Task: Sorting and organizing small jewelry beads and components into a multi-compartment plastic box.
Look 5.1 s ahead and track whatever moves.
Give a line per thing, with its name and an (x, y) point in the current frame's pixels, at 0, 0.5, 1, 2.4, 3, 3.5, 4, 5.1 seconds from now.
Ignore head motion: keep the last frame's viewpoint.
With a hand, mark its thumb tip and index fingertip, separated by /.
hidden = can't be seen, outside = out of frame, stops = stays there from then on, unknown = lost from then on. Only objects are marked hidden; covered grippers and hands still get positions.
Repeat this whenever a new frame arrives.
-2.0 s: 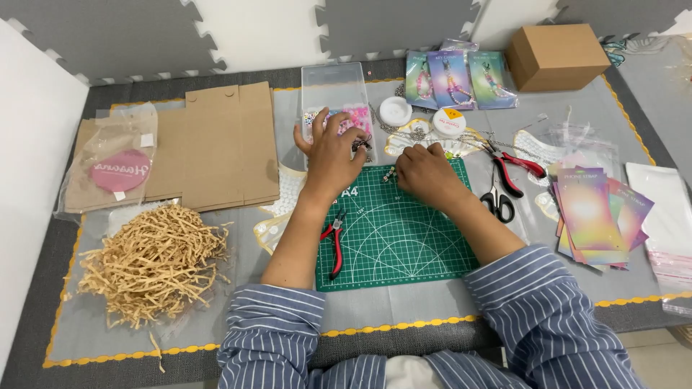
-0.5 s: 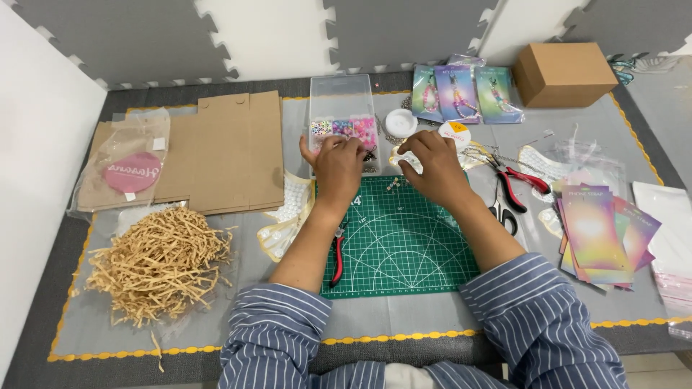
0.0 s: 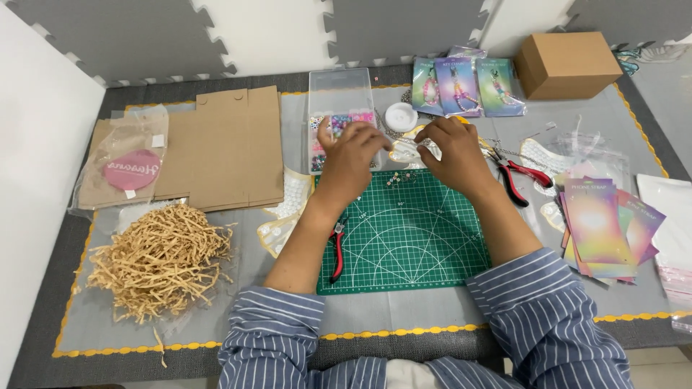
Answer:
right hand: (423, 148)/(419, 141) (428, 148)/(425, 140) (417, 153)/(413, 144) (405, 171)/(399, 168) (413, 176)/(383, 175) (396, 179)/(390, 178) (403, 178)/(394, 177) (325, 115)/(317, 117)

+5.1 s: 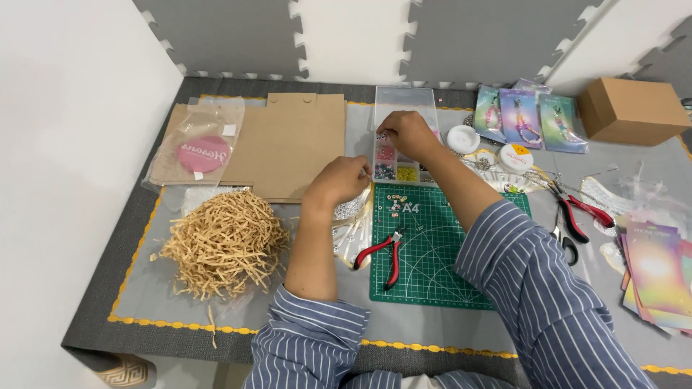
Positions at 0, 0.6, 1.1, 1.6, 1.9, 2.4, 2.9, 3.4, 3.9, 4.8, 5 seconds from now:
clear plastic compartment bead box: (405, 137) (405, 137) (405, 137) (405, 137) (405, 137) (405, 137) (405, 137) (404, 136) (408, 130) (529, 243) (525, 249)
left hand: (367, 179)/(368, 177) (388, 199)/(395, 198) (397, 207)/(400, 205) (398, 208)/(406, 205) (400, 208)/(404, 206) (400, 154)/(406, 150) (385, 136)/(390, 138) (374, 155)/(366, 150) (376, 141)/(369, 139) (485, 262)/(480, 240) (480, 264)/(475, 245)
right hand: (388, 131)/(380, 132) (475, 205)/(469, 202) (494, 213)/(488, 211) (493, 214)/(487, 212) (492, 215)/(487, 214) (492, 216)/(487, 215) (493, 216)/(488, 214) (492, 216)/(487, 216) (494, 216)/(489, 215) (578, 253)/(560, 221) (569, 261)/(557, 233)

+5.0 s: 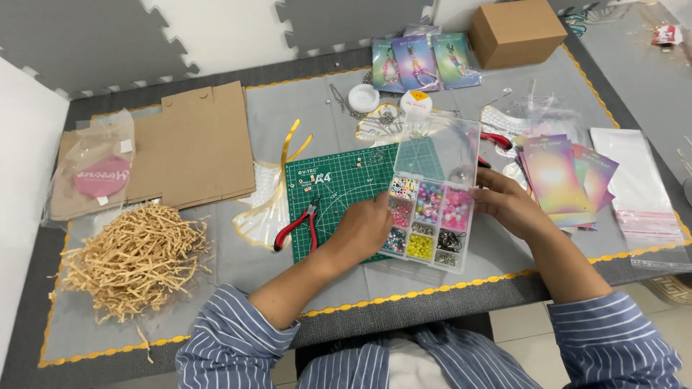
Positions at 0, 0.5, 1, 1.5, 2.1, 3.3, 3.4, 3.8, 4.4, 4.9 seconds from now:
left hand: (391, 217)/(387, 201) (390, 211)/(386, 202) (319, 165)/(326, 158) (363, 158)/(366, 152) (337, 151)/(340, 141) (330, 152)/(333, 140) (332, 156)/(335, 143) (330, 200)/(337, 199) (303, 185)/(308, 182) (286, 195)/(293, 191)
right hand: (471, 194)/(461, 170) (461, 192)/(468, 164) (449, 164)/(444, 155) (388, 149)/(387, 147) (387, 151)/(383, 151) (444, 250)/(450, 246) (445, 257)/(451, 254) (448, 253)/(445, 254) (456, 238)/(456, 235) (457, 220)/(458, 221)

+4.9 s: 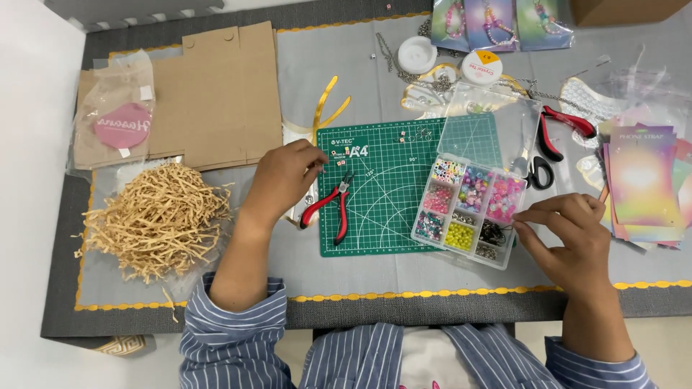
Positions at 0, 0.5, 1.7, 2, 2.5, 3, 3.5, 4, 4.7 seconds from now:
small bunch of cream letter beads: (341, 156) (341, 156) (341, 156) (341, 156) (341, 156) (341, 156) (341, 156) (341, 156) (359, 152)
left hand: (318, 164)/(326, 160) (341, 172)/(346, 172) (401, 138)/(404, 131) (402, 137)/(403, 136) (400, 136)/(403, 132) (434, 144)/(440, 139) (441, 173)/(443, 169) (327, 159)/(332, 139) (356, 156)/(363, 150)

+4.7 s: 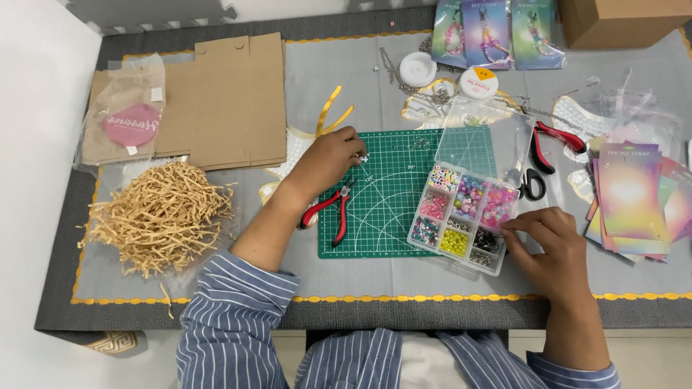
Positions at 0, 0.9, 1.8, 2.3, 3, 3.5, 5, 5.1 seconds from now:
small bunch of cream letter beads: (360, 158) (450, 173) hidden hidden hidden hidden hidden hidden
left hand: (357, 161)/(364, 156) (457, 173)/(458, 171) (442, 202)/(454, 186) (445, 204)/(460, 184) (442, 205)/(454, 186) (444, 199)/(442, 198) (435, 174)/(437, 181) (432, 176)/(440, 183)

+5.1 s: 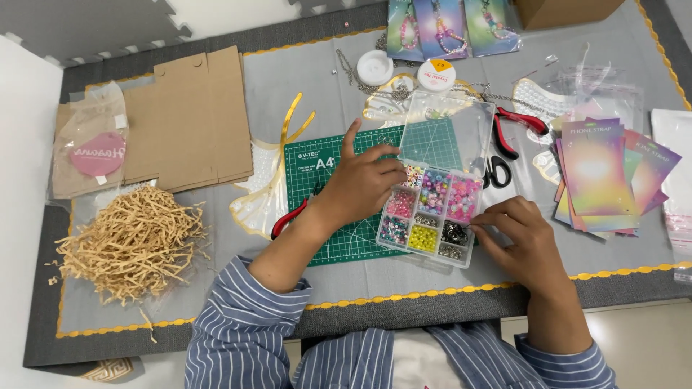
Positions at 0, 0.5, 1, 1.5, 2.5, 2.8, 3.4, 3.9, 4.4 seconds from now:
left hand: (394, 176)/(403, 182) (314, 141)/(327, 140) (358, 145)/(365, 147) (459, 242)/(463, 244) (385, 138)/(384, 131) (379, 138)/(382, 131) (381, 137)/(380, 141) (398, 149)/(401, 148) (420, 212)/(427, 217)
right hand: (472, 224)/(472, 222) (475, 222)/(474, 217) (477, 217)/(478, 213) (485, 211)/(485, 207) (487, 215)/(484, 214) (487, 216)/(484, 214) (483, 215)/(481, 213) stops

